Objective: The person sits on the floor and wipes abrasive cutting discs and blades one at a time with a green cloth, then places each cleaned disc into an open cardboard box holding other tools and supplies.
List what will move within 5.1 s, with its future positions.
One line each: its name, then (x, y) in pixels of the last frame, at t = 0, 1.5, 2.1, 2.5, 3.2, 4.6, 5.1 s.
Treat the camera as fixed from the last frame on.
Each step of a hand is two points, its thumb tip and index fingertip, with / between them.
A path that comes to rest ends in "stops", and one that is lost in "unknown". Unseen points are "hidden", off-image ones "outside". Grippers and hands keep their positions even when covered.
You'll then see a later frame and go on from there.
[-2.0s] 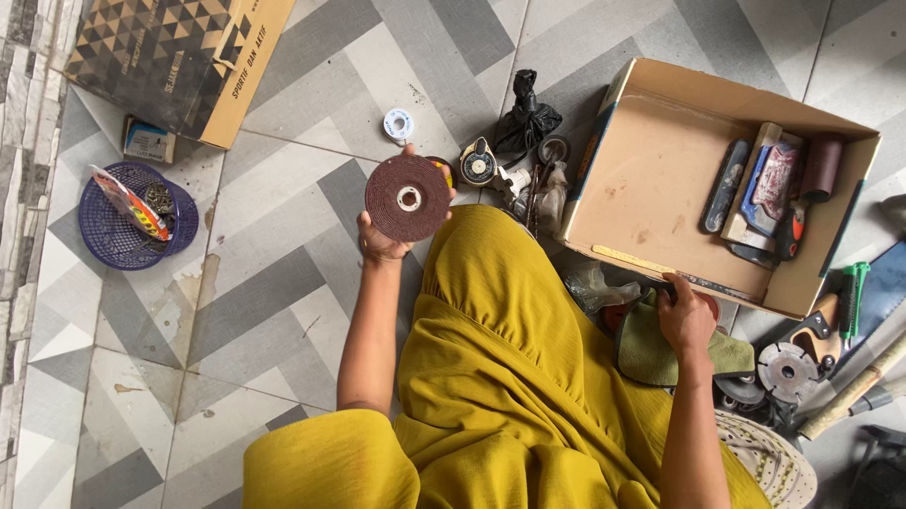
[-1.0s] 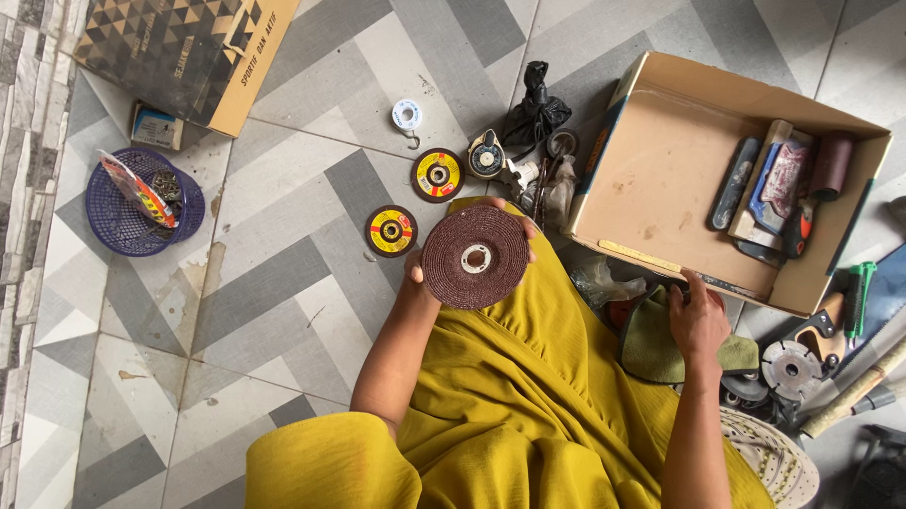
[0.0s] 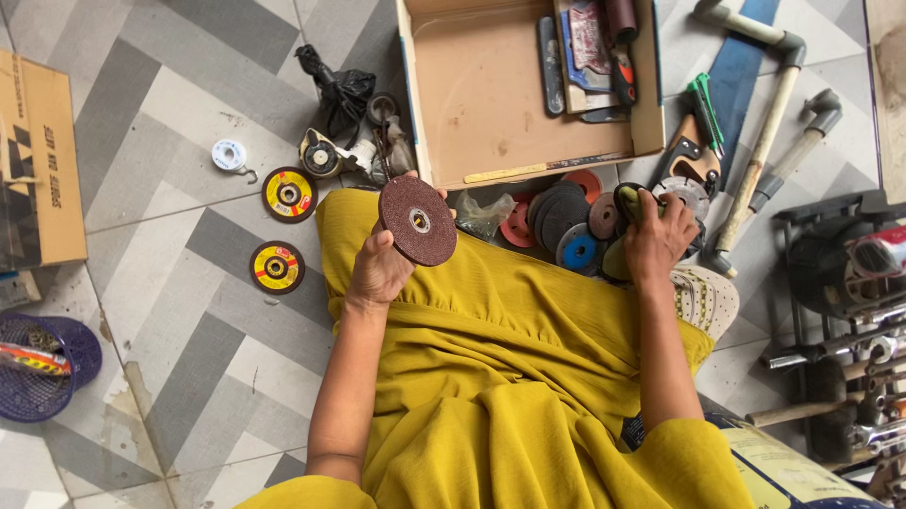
maroon grinding disc with yellow label: (418, 221) (538, 216) (542, 224) (529, 202) (413, 179) (271, 257) (258, 267)
left hand: (386, 235)/(416, 175) (505, 226)/(498, 200) (503, 234)/(506, 223) (496, 208)/(498, 204) (390, 199)/(391, 194) (263, 278)/(249, 283) (496, 221)/(493, 213)
right hand: (635, 230)/(642, 196) (580, 238)/(573, 224) (584, 241)/(579, 223) (566, 211)/(558, 204) (553, 231)/(564, 199) (534, 230)/(538, 189) (549, 218)/(554, 189)

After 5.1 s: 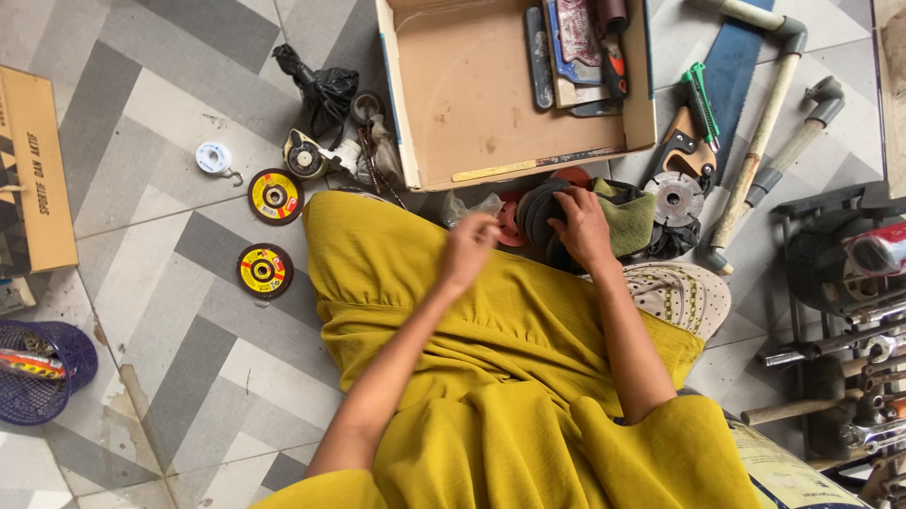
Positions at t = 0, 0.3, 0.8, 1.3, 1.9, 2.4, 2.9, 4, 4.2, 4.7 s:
green cloth: (626, 216) (626, 216) (626, 216) (626, 216) (603, 219) (566, 249) (592, 240) (633, 203) stops
orange cutting disc with black back: (549, 213) (549, 213) (549, 213) (549, 213) (533, 211) (551, 224) (522, 216) (504, 178) (492, 116) (440, 42)
left hand: (497, 228)/(494, 218) (541, 254)/(531, 233) (537, 257)/(529, 246) (547, 255)/(534, 266) (513, 233)/(495, 246) (538, 253)/(523, 256) (517, 265)/(517, 262) (466, 195)/(471, 203) (453, 164)/(464, 175) (480, 193)/(478, 193)
right hand: (554, 222)/(558, 192) (555, 221)/(560, 190) (562, 225)/(564, 198) (561, 231)/(563, 207) (607, 224)/(615, 191) (574, 256)/(567, 224) (607, 235)/(615, 198) (531, 191)/(524, 167) (514, 130)/(513, 120) (454, 74)/(466, 63)

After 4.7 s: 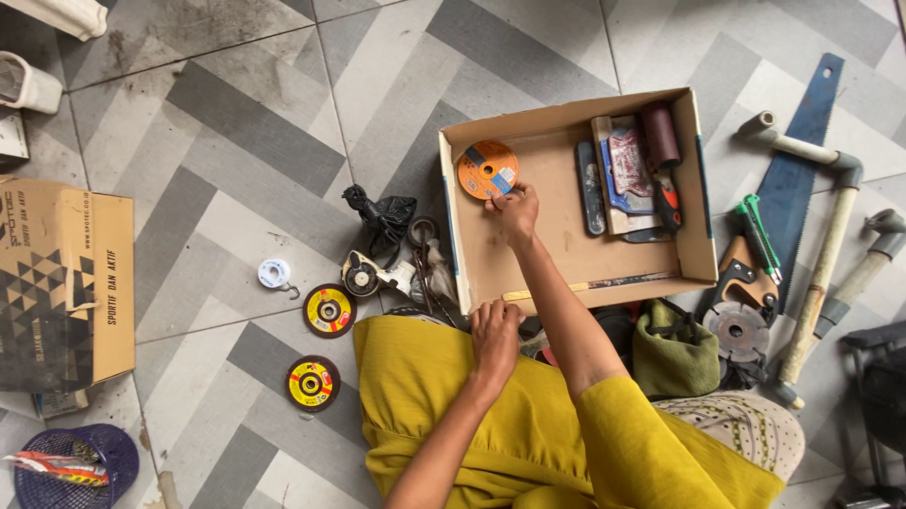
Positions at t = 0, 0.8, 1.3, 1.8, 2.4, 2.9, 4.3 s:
green cloth: (674, 352) (674, 352) (674, 352) (688, 346) (735, 431) (759, 463) outside
orange cutting disc with black back: (593, 330) (593, 330) (593, 330) (596, 321) (591, 316) (580, 318) (629, 374)
left hand: (519, 315)/(518, 314) (510, 309)/(513, 305) (572, 343)/(567, 321) (587, 326)/(579, 323) (564, 336)/(574, 345) (552, 345)/(562, 347) (586, 373)/(596, 364)
right hand: (497, 192)/(507, 181) (540, 217)/(541, 196) (621, 346)/(664, 301) (640, 331)/(672, 288) (642, 389)/(643, 351) (636, 406)/(642, 380) (670, 429)/(695, 411)

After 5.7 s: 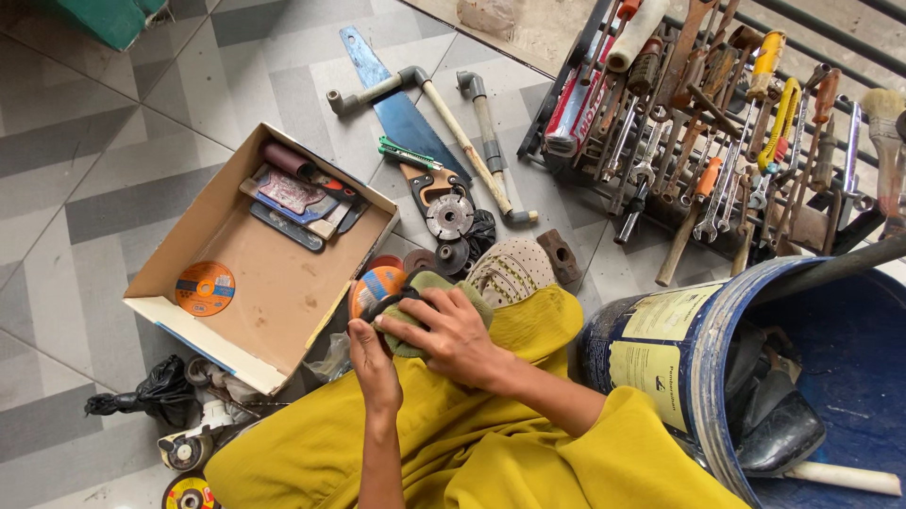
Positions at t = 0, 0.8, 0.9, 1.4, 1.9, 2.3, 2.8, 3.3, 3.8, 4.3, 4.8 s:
green cloth: (432, 311) (412, 290) (408, 285) (399, 303) (403, 275) (405, 275) (409, 293) (411, 312) (367, 332) (346, 266) (306, 232)
orange cutting disc with black back: (379, 298) (379, 298) (376, 306) (333, 312) (342, 319) (356, 322) (324, 328) (307, 337) (291, 329) (267, 270) (256, 255)
left hand: (350, 317)/(373, 299) (356, 322)/(356, 291) (349, 324)/(351, 292) (298, 346)/(315, 310) (298, 346)/(317, 311) (313, 339)/(339, 310) (287, 356)/(306, 321) (269, 371)/(286, 337) (269, 352)/(283, 330) (267, 302)/(266, 298) (343, 308)/(323, 301)
right hand: (422, 332)/(385, 313) (415, 318)/(371, 301) (402, 304)/(360, 291) (399, 334)/(353, 333) (386, 296)/(352, 292) (394, 294)/(351, 284) (398, 317)/(355, 314) (376, 329)/(372, 310) (312, 353)/(281, 327) (298, 293)/(277, 270) (273, 260)/(257, 254)

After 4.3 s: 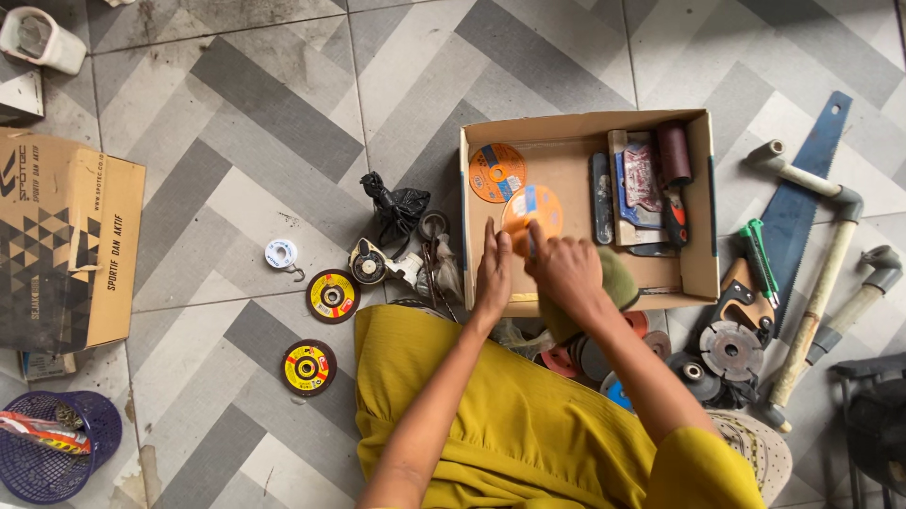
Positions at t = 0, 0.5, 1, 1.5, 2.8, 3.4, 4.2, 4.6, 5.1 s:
green cloth: (592, 293) (560, 198) (560, 201) (564, 204) (699, 317) (707, 327) (626, 382) (657, 405) (627, 438)
orange cutting disc with black back: (532, 218) (505, 165) (501, 165) (500, 158) (486, 136) stops
orange cutting disc with black back: (586, 308) (586, 308) (586, 308) (586, 308) (586, 308) (579, 315) (560, 314) (534, 292) (561, 322)
left hand: (504, 239)/(494, 223) (521, 287)/(511, 261) (531, 291)/(512, 262) (530, 288)/(509, 258) (603, 334)/(605, 298) (595, 328)/(587, 305) (559, 349)/(559, 331) (526, 330)/(529, 314) (551, 340)/(557, 324)
right hand: (530, 260)/(537, 225) (513, 186)/(506, 166) (512, 184)/(510, 172) (513, 194)/(510, 160) (747, 293)/(728, 281) (761, 307)/(736, 287) (617, 373)/(640, 340) (600, 397)/(599, 375) (632, 393)/(630, 370)

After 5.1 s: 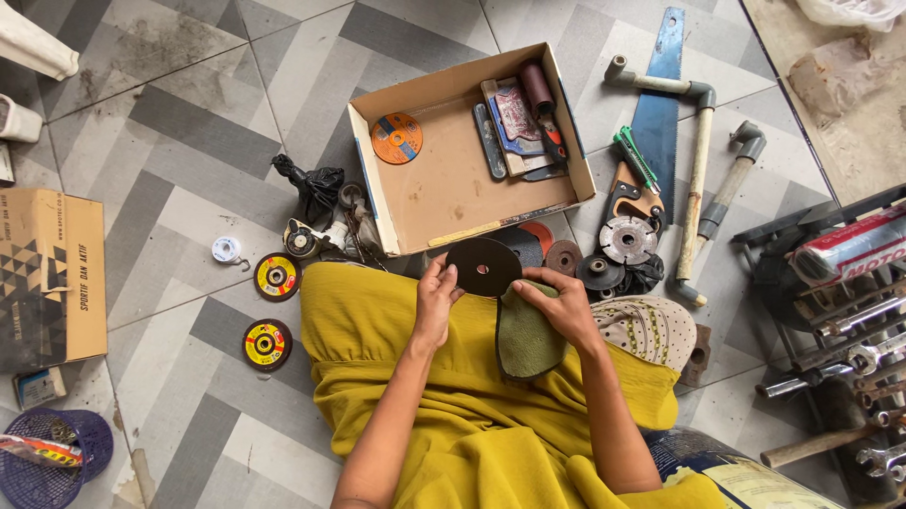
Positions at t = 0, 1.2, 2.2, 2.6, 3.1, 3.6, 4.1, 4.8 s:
green cloth: (528, 329) (557, 287) (551, 314) (565, 288) (542, 320) (530, 323) (533, 230) (497, 177)
orange cutting disc with black back: (483, 267) (499, 277) (477, 262) (497, 277) (469, 252) (466, 253) (467, 167) (433, 156)
left hand: (454, 266)/(460, 254) (479, 275)/(499, 260) (449, 260)/(475, 249) (477, 266)/(497, 257) (437, 253)/(460, 243) (441, 253)/(462, 243) (462, 260)/(460, 243) (478, 277)/(480, 251)
right hand: (519, 286)/(520, 273) (508, 281)/(507, 257) (502, 312)/(498, 291) (515, 290)/(508, 261) (516, 294)/(518, 264) (469, 296)/(471, 253) (477, 208)/(471, 169) (441, 169)/(435, 156)

